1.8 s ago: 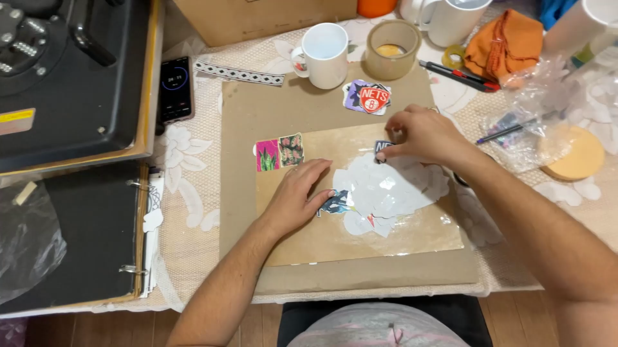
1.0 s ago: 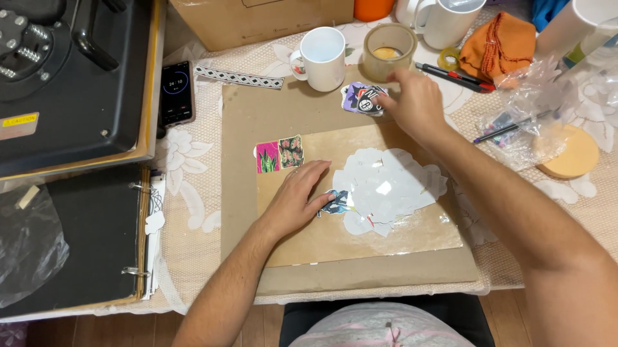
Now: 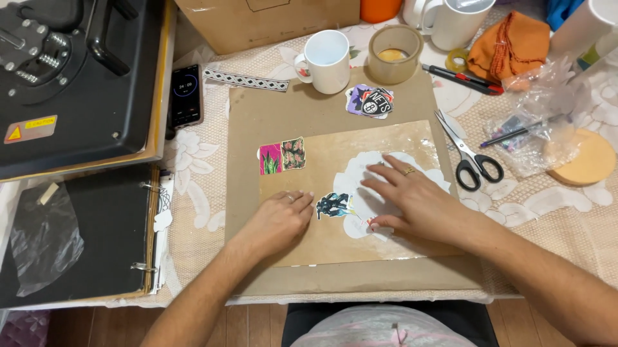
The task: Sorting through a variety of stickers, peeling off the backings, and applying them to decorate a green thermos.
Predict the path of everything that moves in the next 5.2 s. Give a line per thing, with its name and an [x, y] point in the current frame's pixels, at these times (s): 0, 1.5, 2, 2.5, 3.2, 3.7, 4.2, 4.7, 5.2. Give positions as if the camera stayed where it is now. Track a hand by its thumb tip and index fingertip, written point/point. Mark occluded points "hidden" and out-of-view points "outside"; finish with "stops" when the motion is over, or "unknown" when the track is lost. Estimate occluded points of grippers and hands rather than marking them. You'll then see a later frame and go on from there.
black and white portrait sticker: hidden hidden hidden hidden [382, 162] [397, 129] [381, 99] hidden hidden
black and white emblem sticker: hidden hidden hidden hidden hidden hidden [359, 132] [375, 98] [380, 99]
left hand: [307, 219]/[313, 208] [360, 120]/[356, 107] [345, 207]/[346, 193] [353, 209]/[352, 195] [362, 211]/[375, 203] [371, 206]/[378, 197] [349, 135]/[346, 117] [353, 169]/[352, 146] [351, 148]/[355, 139]
right hand: [367, 227]/[363, 183] [404, 156]/[410, 134] [380, 248]/[358, 190] [379, 200]/[368, 179] [396, 166]/[382, 152] [413, 120]/[413, 115] [401, 99]/[405, 84] [384, 107]/[402, 81] [420, 151]/[423, 129]

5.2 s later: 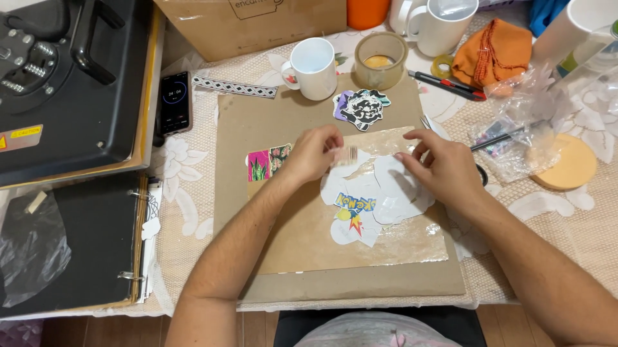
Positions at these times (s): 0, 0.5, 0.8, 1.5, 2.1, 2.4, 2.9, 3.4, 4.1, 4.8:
pale pink text sticker: [348, 155] [363, 113] [361, 110] [361, 110] [361, 110] [361, 110] [361, 110] hidden hidden hidden
dark green patterned sticker: hidden hidden hidden [356, 160] [348, 144] [378, 160] [370, 165] [368, 106] [362, 103] [362, 103]
red and white rounded sticker: hidden hidden hidden hidden hidden hidden hidden hidden [380, 180] [351, 114]
left hand: [336, 155]/[340, 147] [354, 128]/[361, 105] [182, 107]/[121, 72] [348, 173]/[344, 151] [332, 151]/[341, 137] [362, 152]/[368, 130] [354, 161]/[363, 138] [353, 109]/[355, 93] [342, 204]/[352, 187] [338, 205]/[349, 196]
right hand: [402, 159]/[405, 137] [413, 151]/[414, 145] [412, 151]/[409, 149] [386, 202]/[391, 154] [418, 139]/[413, 139] [399, 151]/[391, 156] [413, 138]/[407, 139] [402, 180]/[393, 151] [391, 196]/[383, 162] [364, 109]/[356, 120]

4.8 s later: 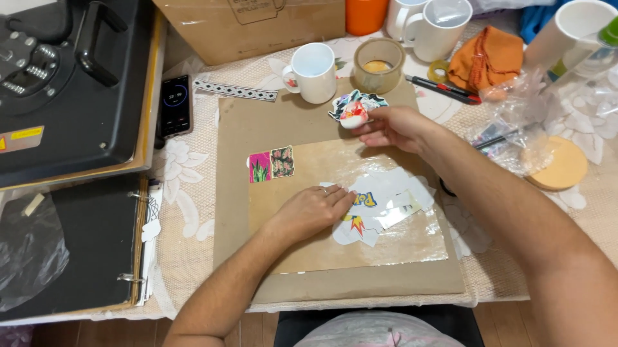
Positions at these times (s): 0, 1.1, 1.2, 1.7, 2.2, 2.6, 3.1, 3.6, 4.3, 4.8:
red and white rounded sticker: [353, 115] [334, 121] stops
Pokemon logo sticker: [362, 200] [360, 104] [360, 104] [360, 104] [360, 104] [360, 104] hidden hidden hidden hidden
red Nets sticker: hidden hidden hidden hidden [320, 168] [364, 158] [372, 118] [362, 116] stops
pointed black and red sticker: hidden hidden hidden [370, 199] [373, 189] [382, 140] [368, 96] [357, 100] [349, 101] hidden
colorful face sticker: hidden hidden hidden hidden hidden hidden hidden hidden [371, 194] [350, 102]
left hand: [340, 205]/[351, 196] [354, 156]/[365, 135] [336, 197]/[348, 175] [329, 215]/[346, 188] [309, 174]/[317, 161] [357, 158]/[347, 153] [364, 116]/[340, 99] [349, 119]/[344, 97] [364, 202]/[368, 179] [339, 113]/[337, 108]
right hand: [366, 110]/[357, 121] [405, 161]/[402, 149] [387, 202]/[381, 171] [376, 222]/[367, 179] [385, 180]/[365, 159] [391, 140]/[386, 127] [414, 126]/[401, 122] [390, 167]/[390, 152] [377, 186]/[369, 172] [401, 143]/[412, 116]

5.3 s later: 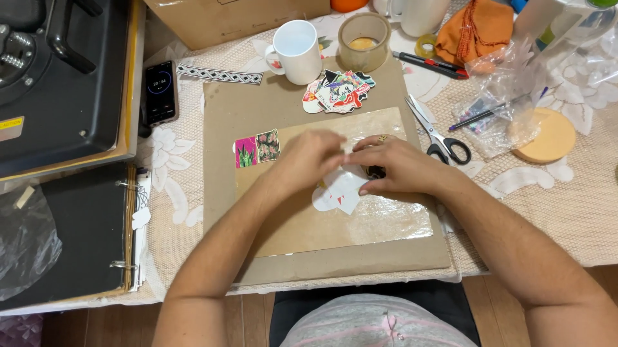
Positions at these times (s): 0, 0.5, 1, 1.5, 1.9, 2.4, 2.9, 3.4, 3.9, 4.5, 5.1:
cactus and red sun sticker: [346, 177] [347, 165] [337, 88] [328, 86] [328, 86] [328, 86] [328, 86] [323, 90] [313, 118] [298, 160] [279, 207]
yellow sticker with black figure: [376, 173] [376, 173] [376, 173] [376, 173] [368, 170] [353, 128] [319, 150] [285, 171] [296, 166] [313, 179] [276, 221]
left hand: [343, 156]/[342, 147] [332, 176]/[341, 156] [324, 97]/[326, 82] [337, 206]/[337, 169] [332, 189]/[329, 157] [330, 165]/[318, 135] [308, 152]/[308, 145] [281, 152]/[294, 148] [294, 159]/[291, 142] [287, 147]/[299, 137] [284, 206]/[295, 201]
right hand: [360, 191]/[343, 162] [359, 167]/[349, 150] [374, 137]/[370, 123] [394, 191]/[379, 149] [381, 192]/[368, 154] [382, 134]/[347, 121] [359, 144]/[367, 108] [349, 94]/[317, 79] [335, 76]/[324, 71] [325, 164]/[304, 166] [385, 146]/[381, 134]

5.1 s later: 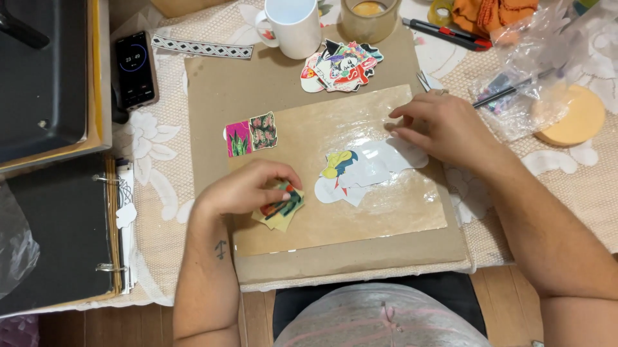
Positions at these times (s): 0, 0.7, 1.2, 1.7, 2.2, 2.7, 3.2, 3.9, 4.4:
cactus and red sun sticker: [280, 202] [296, 211] stops
bunch of assorted stickers: [342, 67] [346, 70] [343, 66] [428, 66] [398, 98] [447, 69] [423, 83] [426, 81] [422, 85]
purple Gengar sticker: hidden hidden hidden hidden [366, 79] [348, 77] [343, 75] [333, 63] [333, 63]
black Nets shield sticker: hidden hidden hidden hidden hidden hidden [357, 146] [367, 147] [356, 103]
left hand: [286, 201]/[297, 195] [345, 112]/[314, 74] [354, 119]/[324, 77] [317, 84]/[320, 74] [375, 91]/[368, 74] [335, 75]/[330, 58] [320, 78]/[325, 50] [354, 156]/[367, 126] [358, 120]/[359, 111]
right hand: [396, 130]/[392, 117] [351, 77]/[378, 59] [333, 80]/[359, 60] [426, 73]/[436, 55] [395, 104]/[405, 89] [444, 68]/[457, 59] [427, 88]/[429, 71] [426, 79]/[434, 67] [421, 82]/[429, 70]

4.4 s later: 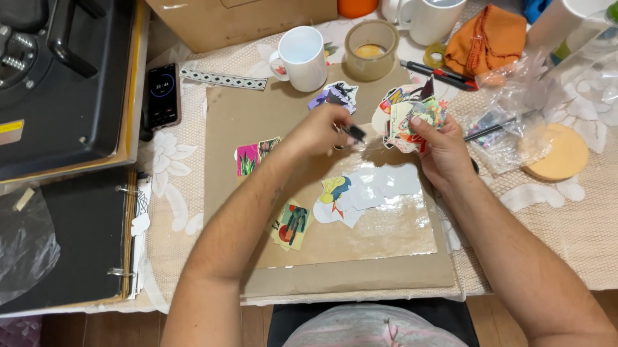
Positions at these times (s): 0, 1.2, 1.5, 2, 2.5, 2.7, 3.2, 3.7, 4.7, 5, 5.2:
teal and black figure sticker: hidden hidden hidden hidden hidden hidden [364, 96] [337, 96] [336, 91] [336, 91] hidden
black and white portrait sticker: hidden hidden hidden hidden hidden hidden hidden hidden [368, 114] [354, 99] [341, 100]
bunch of assorted stickers: [410, 118] [424, 110] [412, 115] [411, 117] [407, 116] [403, 120] [430, 106] [422, 112] [431, 109] [431, 110] [423, 111]
left hand: [354, 146]/[356, 138] [341, 111]/[338, 92] [373, 111]/[371, 80] [342, 110]/[338, 92] [379, 121]/[384, 103] [374, 121]/[370, 104] [351, 110]/[349, 100] [329, 110]/[321, 88] [348, 121]/[349, 132] [340, 109]/[337, 100] [332, 111]/[317, 95]
right hand: [408, 115]/[417, 105] [420, 110]/[428, 101] [407, 117]/[412, 107] [406, 116]/[411, 109] [404, 117]/[407, 109] [396, 119]/[401, 113] [426, 106]/[428, 96] [420, 116]/[419, 103] [429, 109]/[431, 98] [429, 108]/[430, 96] [422, 111]/[423, 99]

